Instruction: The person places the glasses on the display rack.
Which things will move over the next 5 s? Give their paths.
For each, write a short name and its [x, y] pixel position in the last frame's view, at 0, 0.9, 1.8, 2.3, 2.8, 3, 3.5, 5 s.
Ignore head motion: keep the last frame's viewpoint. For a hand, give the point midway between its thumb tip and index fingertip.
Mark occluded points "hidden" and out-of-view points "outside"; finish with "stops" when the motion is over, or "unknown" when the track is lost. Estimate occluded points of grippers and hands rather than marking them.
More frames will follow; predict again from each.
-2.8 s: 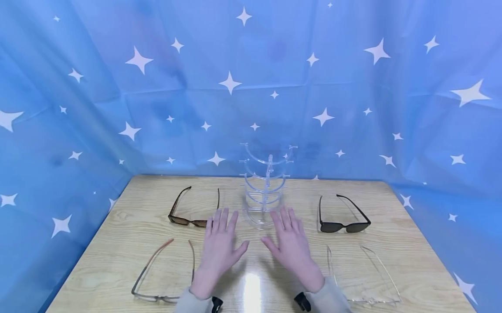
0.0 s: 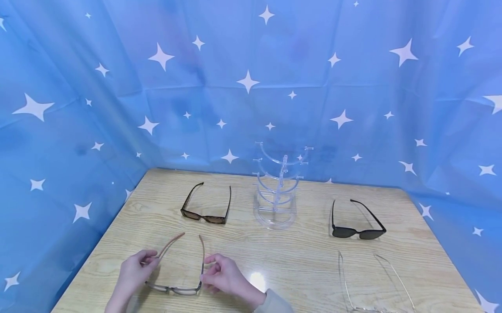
gray-framed glasses with brown temples: [171, 289] [175, 289] [210, 283] [234, 276] [249, 272] [255, 270] [268, 262] [276, 226]
left hand: [162, 259] [166, 263] [193, 258] [216, 252] [231, 248] [236, 246] [250, 238] [261, 207]
right hand: [206, 272] [208, 279] [241, 271] [266, 264] [281, 261] [286, 260] [300, 254] [305, 220]

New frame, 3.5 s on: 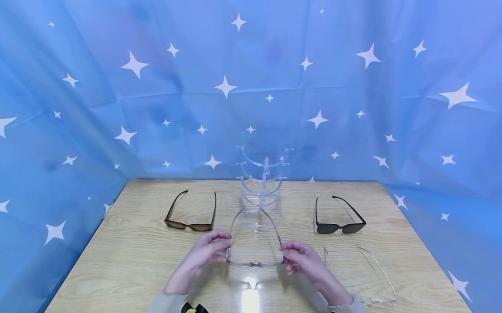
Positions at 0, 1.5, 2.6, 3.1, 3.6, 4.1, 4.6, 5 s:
gray-framed glasses with brown temples: [255, 264] [262, 228] [261, 209] stops
left hand: [237, 242] [247, 210] [247, 195] [247, 195] [247, 195] [241, 195] [236, 200] [230, 207]
right hand: [287, 254] [290, 220] [288, 201] [288, 201] [288, 201] [292, 202] [287, 209] [276, 216]

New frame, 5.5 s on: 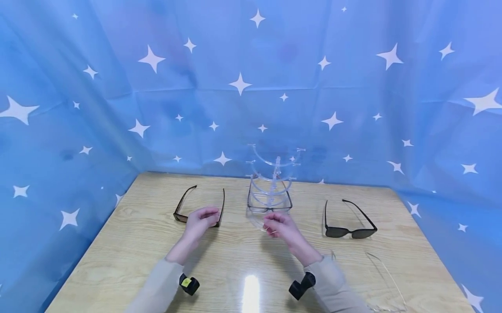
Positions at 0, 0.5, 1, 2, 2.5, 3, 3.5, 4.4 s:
brown sunglasses: [195, 220] [195, 220] [195, 220] [195, 220] [196, 220] [197, 221] [197, 224] [203, 237]
left hand: [224, 214] [206, 220] [187, 218] [180, 206] [181, 208] [182, 209] [183, 211] [183, 224]
right hand: [269, 221] [254, 221] [243, 216] [230, 217] [228, 217] [228, 217] [230, 218] [238, 228]

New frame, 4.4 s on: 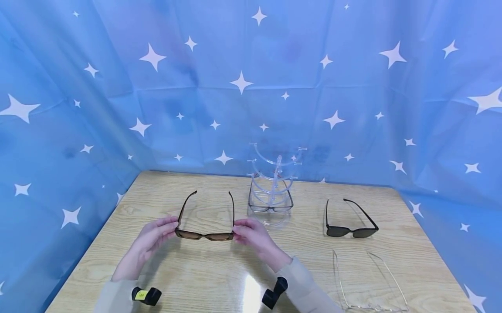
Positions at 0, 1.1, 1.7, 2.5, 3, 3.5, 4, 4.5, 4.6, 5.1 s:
brown sunglasses: [204, 236] [236, 251] [256, 248] [270, 228] [272, 215] [273, 204] [273, 194] stops
left hand: [184, 223] [212, 234] [232, 229] [247, 212] [250, 201] [252, 193] [254, 185] stops
right hand: [239, 227] [274, 241] [294, 240] [307, 220] [306, 207] [305, 196] [304, 188] stops

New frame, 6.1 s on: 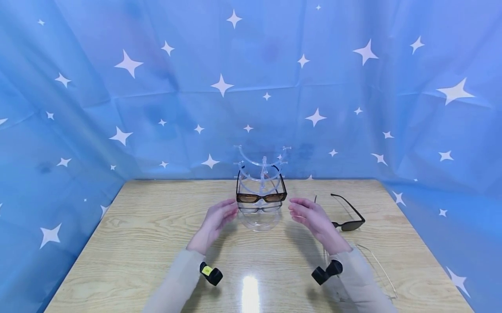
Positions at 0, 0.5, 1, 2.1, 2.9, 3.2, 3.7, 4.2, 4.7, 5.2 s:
clear glasses with thin gold temples: [380, 293] [380, 293] [380, 293] [380, 293] [380, 293] [366, 293] [362, 289] [343, 281] [322, 275] [304, 266]
left hand: [242, 204] [247, 213] [265, 227] [325, 274] [342, 288] [343, 285] [337, 279] [322, 275] [305, 266] [283, 257]
right hand: [298, 203] [306, 215] [325, 231] [383, 259] [395, 273] [393, 276] [393, 277] [380, 271] [361, 261] [337, 251]

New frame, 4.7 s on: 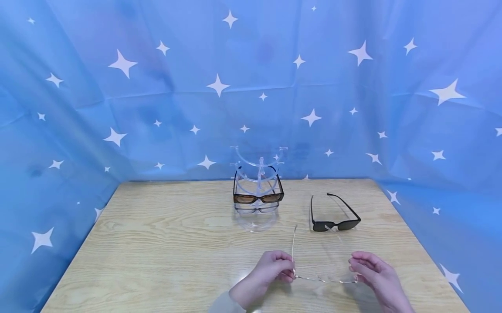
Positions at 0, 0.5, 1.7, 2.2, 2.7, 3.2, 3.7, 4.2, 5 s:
clear glasses with thin gold temples: [325, 280] [303, 271] [272, 241] [265, 217] [263, 196] [259, 180] stops
left hand: [302, 266] [281, 257] [248, 231] [244, 208] [244, 190] [243, 175] [242, 173] [241, 175] [240, 178]
right hand: [357, 259] [334, 250] [303, 218] [296, 196] [293, 180] [290, 169] [289, 167] [289, 168] [291, 172]

